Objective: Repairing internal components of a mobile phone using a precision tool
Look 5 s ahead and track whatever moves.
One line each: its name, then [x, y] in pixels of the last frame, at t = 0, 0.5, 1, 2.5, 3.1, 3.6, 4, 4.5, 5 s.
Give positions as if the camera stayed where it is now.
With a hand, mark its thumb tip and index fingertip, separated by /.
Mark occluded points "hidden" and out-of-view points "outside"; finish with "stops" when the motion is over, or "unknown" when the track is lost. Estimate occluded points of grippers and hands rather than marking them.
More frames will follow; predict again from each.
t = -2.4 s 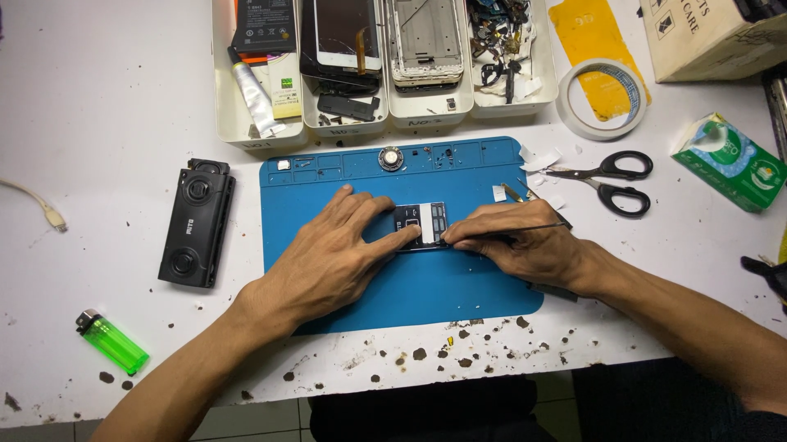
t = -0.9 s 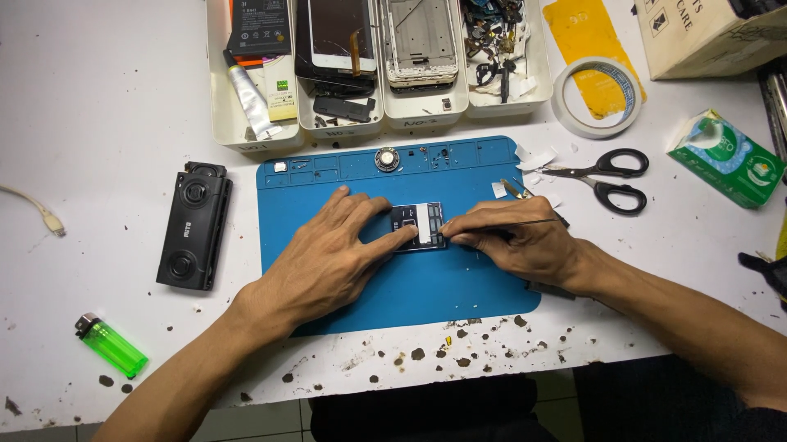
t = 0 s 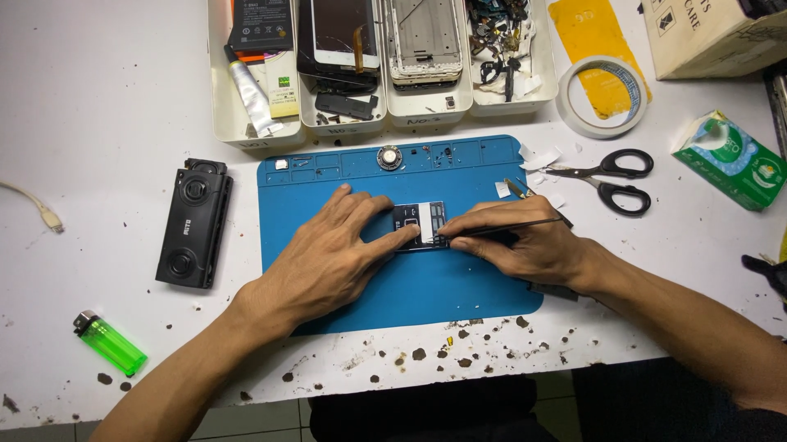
black tweezers: [499, 227] [497, 229] [496, 227] [497, 233] [496, 234] [496, 247] [514, 215] [541, 182] [514, 168]
left hand: [387, 249]/[413, 228] [388, 249]/[415, 228] [388, 248]/[415, 227] [388, 248]/[415, 227] [388, 249]/[415, 228] [388, 248]/[415, 227] [387, 248]/[413, 222] [387, 251]/[410, 205] [422, 213]/[414, 215]
right hand: [457, 238]/[446, 234] [455, 239]/[443, 237] [458, 236]/[446, 236] [454, 236]/[442, 237] [453, 238]/[443, 238] [452, 242]/[439, 250] [465, 226]/[453, 217] [486, 198]/[477, 198] [489, 204]/[481, 196]

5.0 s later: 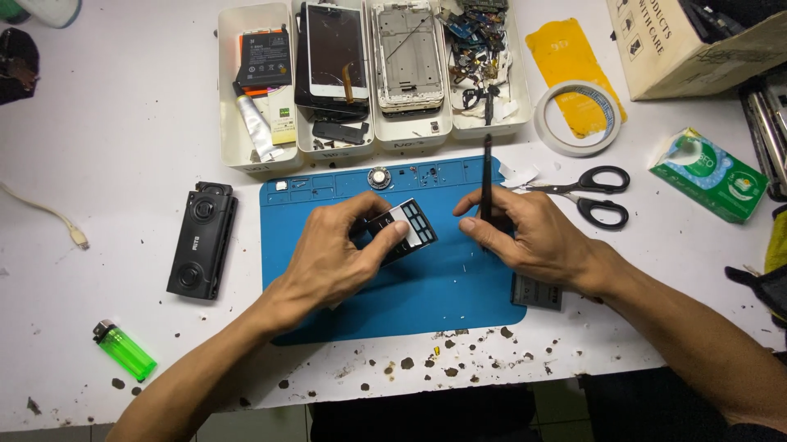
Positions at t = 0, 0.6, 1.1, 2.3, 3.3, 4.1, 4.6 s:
black phone front housing with keypad: [403, 230] [398, 249] [399, 246] [396, 272] stops
black tweezers: [487, 187] [440, 234] hidden [442, 231] stops
left hand: [403, 228]/[397, 230] [391, 227]/[398, 229] [390, 228]/[391, 219] [384, 248]/[405, 216] [390, 252]/[405, 227] stops
right hand: [467, 219]/[461, 212] [447, 237]/[444, 225] [421, 272]/[410, 258] [416, 279]/[404, 277] stops

